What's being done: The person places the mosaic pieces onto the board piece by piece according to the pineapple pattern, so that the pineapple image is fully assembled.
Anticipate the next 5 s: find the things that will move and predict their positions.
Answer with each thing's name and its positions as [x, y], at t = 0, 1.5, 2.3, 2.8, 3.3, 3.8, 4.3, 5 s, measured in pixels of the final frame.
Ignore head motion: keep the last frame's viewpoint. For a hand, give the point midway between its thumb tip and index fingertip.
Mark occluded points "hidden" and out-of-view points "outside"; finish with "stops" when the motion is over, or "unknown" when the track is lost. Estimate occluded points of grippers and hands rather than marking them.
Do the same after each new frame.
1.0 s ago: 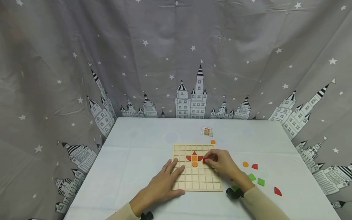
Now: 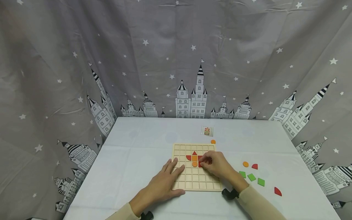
red quarter-circle mosaic piece: [278, 192] [278, 192] [278, 192] [277, 190] [276, 183] [277, 181] [272, 175] [248, 160]
right hand: [194, 163] [204, 162] [249, 172] [265, 184] [265, 181] [265, 181] [260, 175] [237, 163]

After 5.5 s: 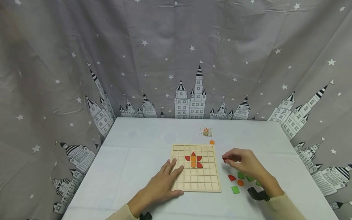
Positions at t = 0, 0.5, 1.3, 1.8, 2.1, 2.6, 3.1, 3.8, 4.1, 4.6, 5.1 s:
red quarter-circle mosaic piece: [225, 159] [208, 158] [190, 161] [188, 162] stops
right hand: [217, 160] [201, 158] [185, 160] [181, 161] [181, 161] [180, 163] [180, 164] [180, 164] [181, 164] [190, 161] [209, 165]

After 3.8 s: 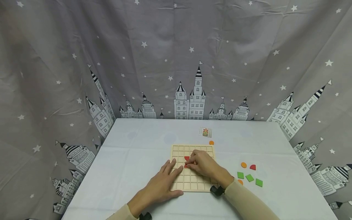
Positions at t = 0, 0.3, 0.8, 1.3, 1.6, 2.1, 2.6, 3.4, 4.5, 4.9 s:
green square mosaic piece: [240, 175] [240, 175] [240, 175] [240, 175] [240, 175] [240, 175] [240, 175] [235, 170] [208, 168] [199, 172]
right hand: [180, 165] [181, 165] [190, 161] [209, 165] [221, 170] [230, 177] [234, 176] [229, 171] [202, 168] [194, 171]

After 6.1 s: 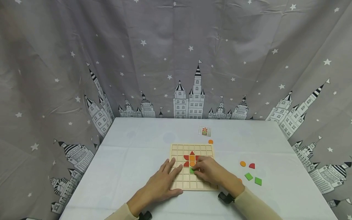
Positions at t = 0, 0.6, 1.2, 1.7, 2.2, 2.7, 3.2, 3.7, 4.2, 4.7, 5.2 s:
orange round mosaic piece: [243, 164] [243, 164] [243, 164] [243, 164] [243, 164] [243, 164] [243, 163] [244, 164] [243, 164] [234, 163] [217, 166]
right hand: [187, 171] [186, 170] [191, 169] [205, 164] [222, 163] [232, 164] [236, 164] [240, 166] [237, 166] [227, 164] [209, 166]

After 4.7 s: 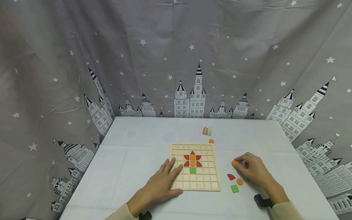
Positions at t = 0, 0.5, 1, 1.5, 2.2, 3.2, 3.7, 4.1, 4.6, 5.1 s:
orange round mosaic piece: [234, 163] [217, 165] [204, 170] [201, 170] stops
right hand: [227, 163] [210, 166] [197, 170] [194, 171] [192, 172] [205, 141] [205, 141] [207, 141] [208, 141] [206, 147]

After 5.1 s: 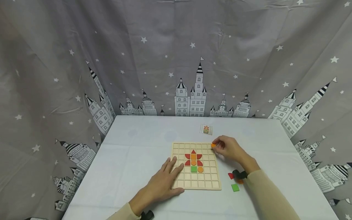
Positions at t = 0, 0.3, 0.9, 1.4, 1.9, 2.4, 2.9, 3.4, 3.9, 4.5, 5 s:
orange round mosaic piece: [213, 145] [209, 151] [196, 163] [189, 169] stops
right hand: [207, 147] [203, 152] [190, 164] [185, 171] [181, 172] [180, 172] [187, 169] [204, 172] [226, 175] [233, 180] [233, 179]

